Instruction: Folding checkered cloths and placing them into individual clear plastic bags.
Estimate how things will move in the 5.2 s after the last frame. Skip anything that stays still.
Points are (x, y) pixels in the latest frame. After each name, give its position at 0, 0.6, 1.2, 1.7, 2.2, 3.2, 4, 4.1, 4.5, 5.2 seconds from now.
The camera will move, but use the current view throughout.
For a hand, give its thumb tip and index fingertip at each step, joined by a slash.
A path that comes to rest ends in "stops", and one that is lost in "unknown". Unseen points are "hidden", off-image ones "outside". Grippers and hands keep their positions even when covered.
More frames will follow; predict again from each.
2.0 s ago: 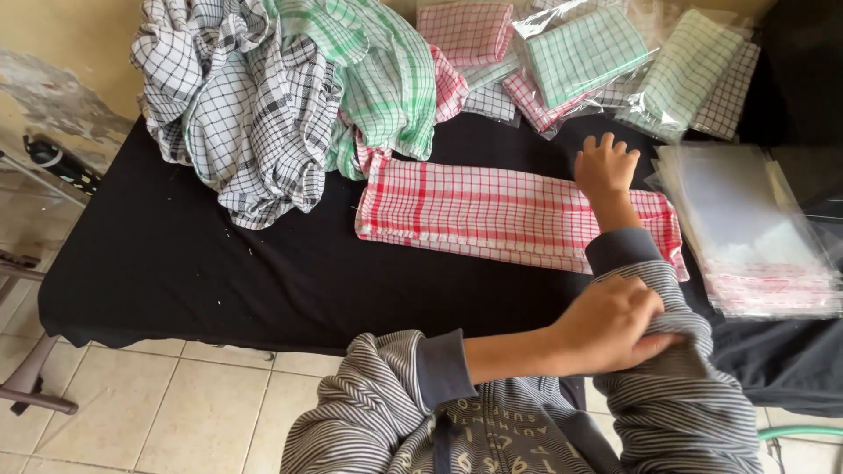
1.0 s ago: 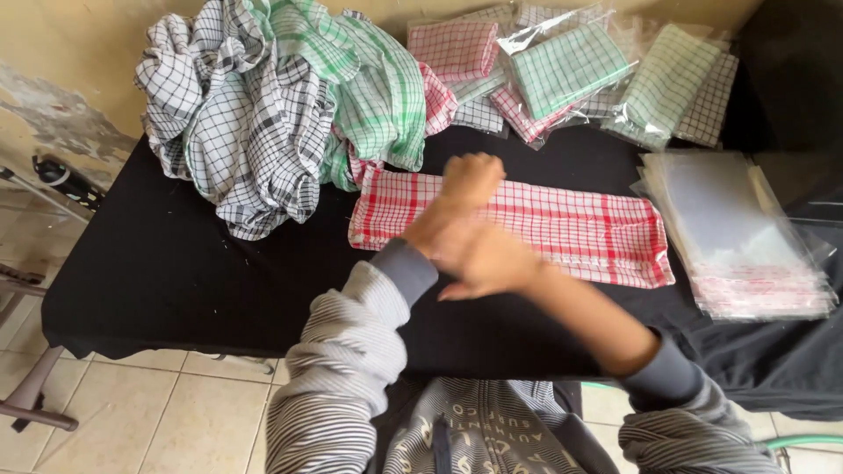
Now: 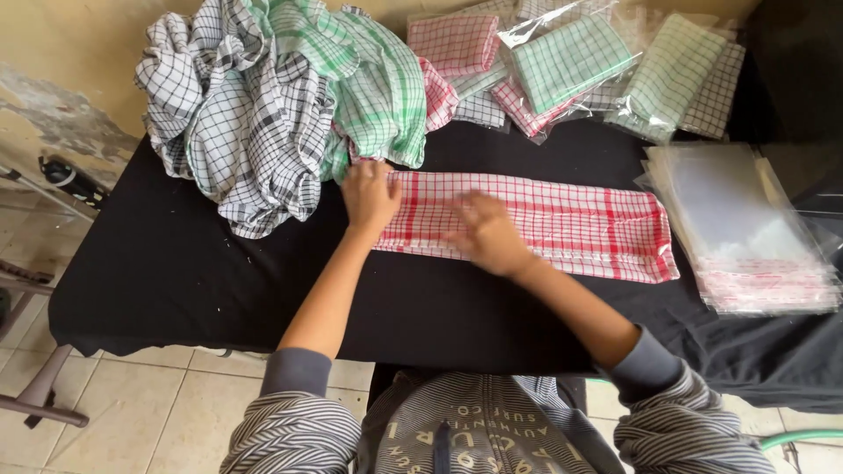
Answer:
red checkered cloth: (527, 224) (505, 213) (514, 213) (535, 218) (565, 220) (572, 220) (559, 218) stops
left hand: (401, 182)/(389, 175) (391, 188)/(370, 180) (390, 188)/(368, 180) (419, 197)/(414, 154) (496, 193)/(508, 162) (486, 242)/(484, 189) (480, 254)/(482, 185) (479, 255)/(481, 185) (480, 228)/(480, 184) (480, 216)/(480, 181)
right hand: (441, 238)/(450, 212) (555, 195)/(579, 172) (604, 182)/(628, 171) (462, 184)/(444, 181) (514, 198)/(525, 171) (517, 192)/(519, 168) (477, 214)/(502, 177) (480, 210)/(506, 176) (464, 237)/(464, 223) (350, 322)/(362, 324)

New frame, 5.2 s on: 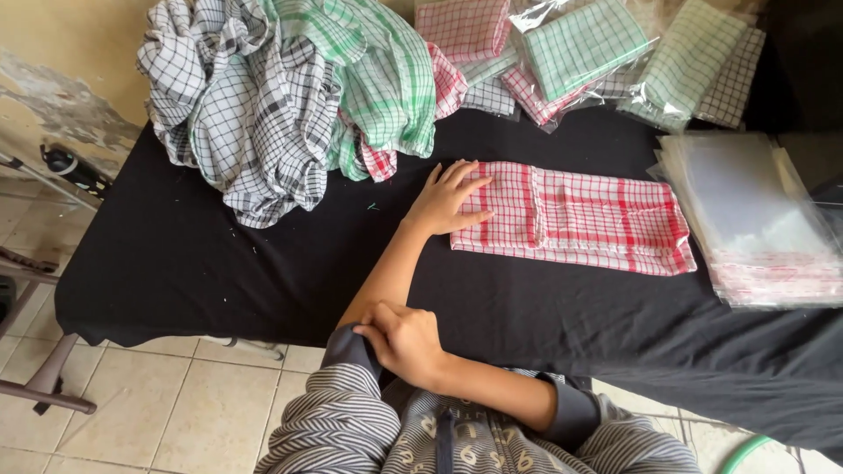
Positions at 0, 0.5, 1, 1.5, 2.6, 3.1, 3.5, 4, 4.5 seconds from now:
red checkered cloth: (572, 219) (572, 219) (572, 219) (572, 219) (572, 219) (574, 219) (593, 219) (579, 218) (592, 221)
left hand: (491, 215)/(491, 178) (493, 214)/(493, 173) (492, 216)/(493, 178) (491, 217)/(492, 177) (484, 217)/(478, 174) (472, 206)/(467, 178) (514, 198)/(508, 156) (533, 211)/(542, 172) (544, 238)/(549, 212)
right hand: (358, 326)/(371, 328) (377, 395)/(374, 390) (351, 388)/(342, 375) (360, 403)/(359, 399) (497, 209)/(517, 177) (511, 182)/(512, 167) (551, 164)/(533, 164) (550, 177)/(550, 179) (582, 177)/(592, 161)

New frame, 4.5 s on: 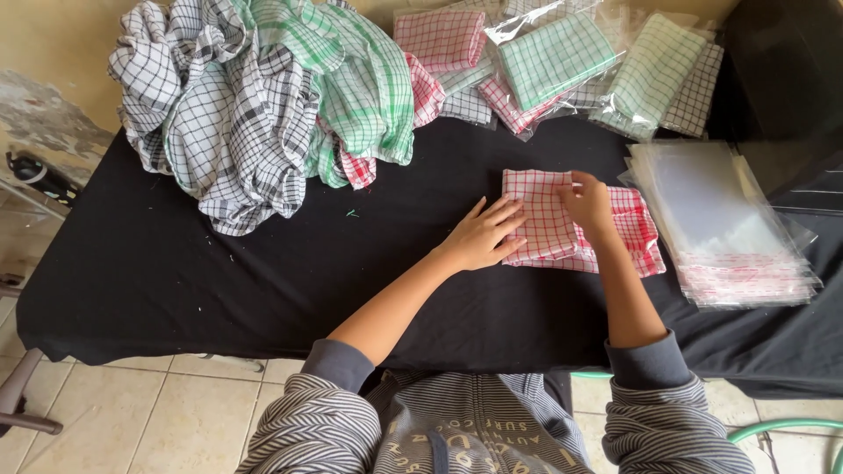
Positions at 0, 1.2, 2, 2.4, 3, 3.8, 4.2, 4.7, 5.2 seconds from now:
red checkered cloth: (569, 226) (580, 227) (556, 227) (530, 222) (539, 225) (557, 229) (553, 234) stops
left hand: (524, 243)/(528, 218) (514, 225)/(521, 186) (496, 227)/(500, 193) (484, 222)/(488, 184) (524, 221)/(514, 191) (538, 276)/(557, 253) (540, 286)/(559, 267) (548, 298)/(567, 274) (546, 301)/(567, 271)
right hand: (559, 184)/(568, 169) (523, 209)/(514, 184) (522, 204)/(512, 186) (505, 211)/(503, 189) (553, 190)/(520, 185) (574, 224)/(592, 180) (545, 214)/(539, 189) (580, 199)/(586, 178) (657, 216)/(655, 220)

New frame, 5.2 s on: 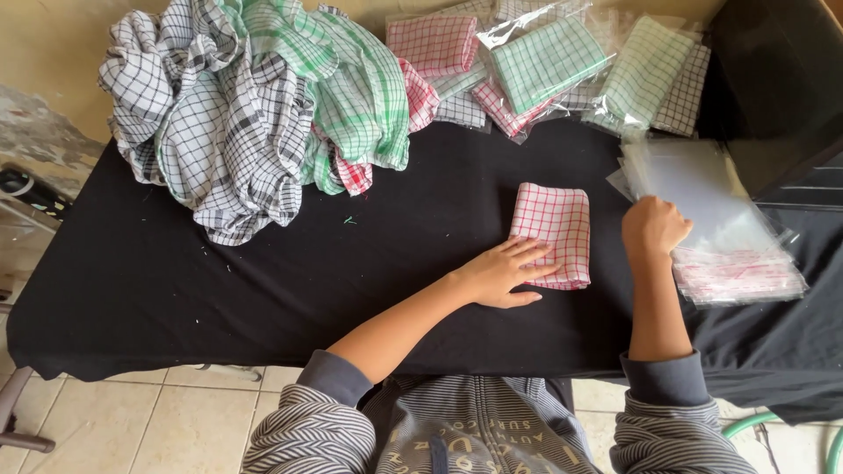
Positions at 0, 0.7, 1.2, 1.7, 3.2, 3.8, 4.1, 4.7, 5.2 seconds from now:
red checkered cloth: (552, 234) (552, 234) (552, 234) (570, 206) (526, 236) (519, 232) (498, 202) (498, 209) (481, 201)
clear plastic bag: (685, 204) (481, 171) (457, 178) (456, 179) (483, 151) (474, 136) (427, 130) (465, 187) (476, 203)
left hand: (539, 298)/(558, 268) (502, 203)/(504, 192) (469, 183)/(471, 167) (457, 177)/(457, 159) (498, 207)/(494, 174) (491, 201)/(490, 193) (465, 173)/(464, 168) (485, 199)/(490, 200) (515, 225)/(519, 229)
right hand: (645, 211)/(643, 215) (496, 230)/(493, 225) (562, 213)/(596, 199) (596, 187)/(603, 167) (547, 193)/(537, 181) (543, 197)/(554, 205) (525, 223)/(521, 203) (536, 217)/(554, 198) (522, 211)/(540, 215)

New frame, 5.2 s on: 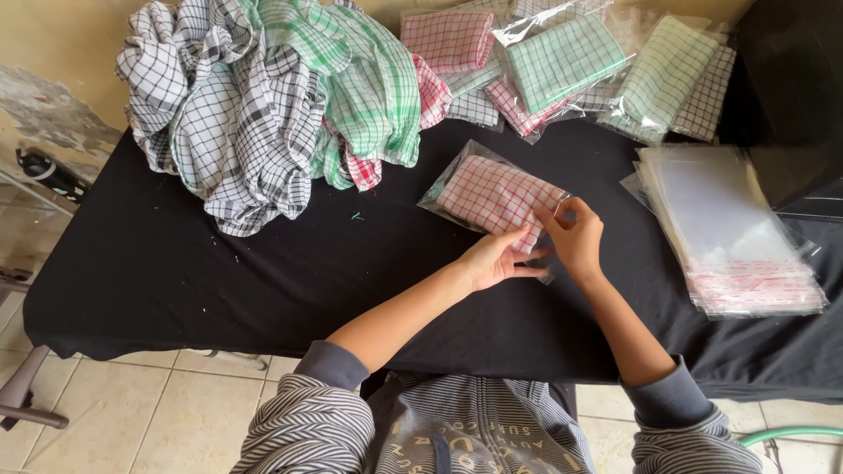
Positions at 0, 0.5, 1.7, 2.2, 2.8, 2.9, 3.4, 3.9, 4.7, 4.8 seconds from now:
red checkered cloth: (498, 199) (495, 200) (553, 184) (662, 32) (660, 19) stops
clear plastic bag: (493, 201) (491, 204) (551, 200) (669, 36) (663, 20) stops
green checkered cloth: (374, 96) (374, 96) (374, 96) (374, 96) (374, 96) (374, 96) (387, 88) (418, 139) (477, 159) (490, 162)
left hand: (532, 225)/(535, 229) (534, 237)/(532, 233) (468, 173)/(470, 162) (459, 177)/(440, 155) (459, 180)/(441, 159) (458, 180)/(441, 159) (440, 160)/(439, 142) (516, 213)/(530, 210) (498, 186)/(484, 163) (460, 161)/(420, 139)
right hand: (539, 211)/(557, 216) (538, 217)/(547, 210) (577, 188)/(584, 194) (677, 51)/(685, 50) (572, 147)/(578, 135) (544, 179)/(548, 162) (521, 211)/(521, 192) (527, 200)/(519, 190) (588, 163)/(580, 170) (607, 168)/(603, 172)

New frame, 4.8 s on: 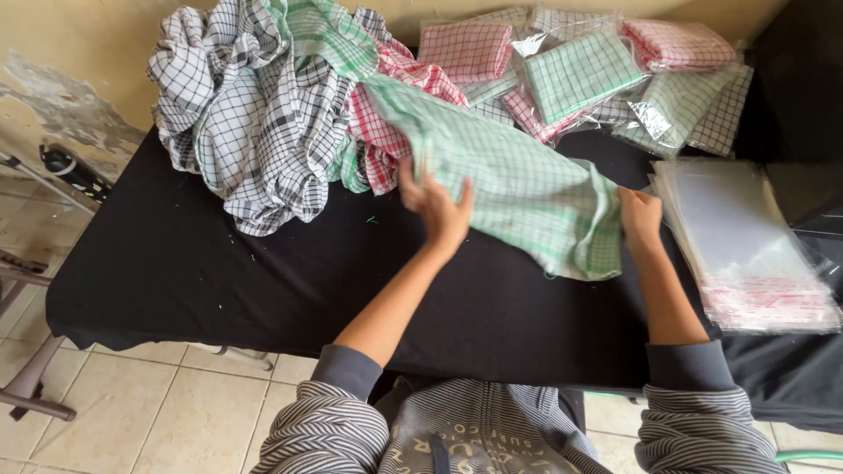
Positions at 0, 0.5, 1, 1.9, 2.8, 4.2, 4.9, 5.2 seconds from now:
green checkered cloth: (501, 182) (505, 186) (527, 229) (532, 205) (532, 205) (531, 239) (526, 232) (524, 228)
left hand: (471, 181)/(431, 159) (439, 166)/(439, 188) (421, 249)/(419, 251) (449, 177)/(441, 170) (393, 161)/(382, 150) (347, 304)/(349, 312) (374, 214)/(380, 209) (378, 206)/(372, 205)
right hand: (619, 190)/(615, 194) (605, 202)/(606, 193) (663, 267)/(676, 264) (651, 131)/(651, 131) (604, 315)/(606, 311) (695, 386)/(677, 372) (690, 268)/(692, 259) (666, 256)/(678, 246)

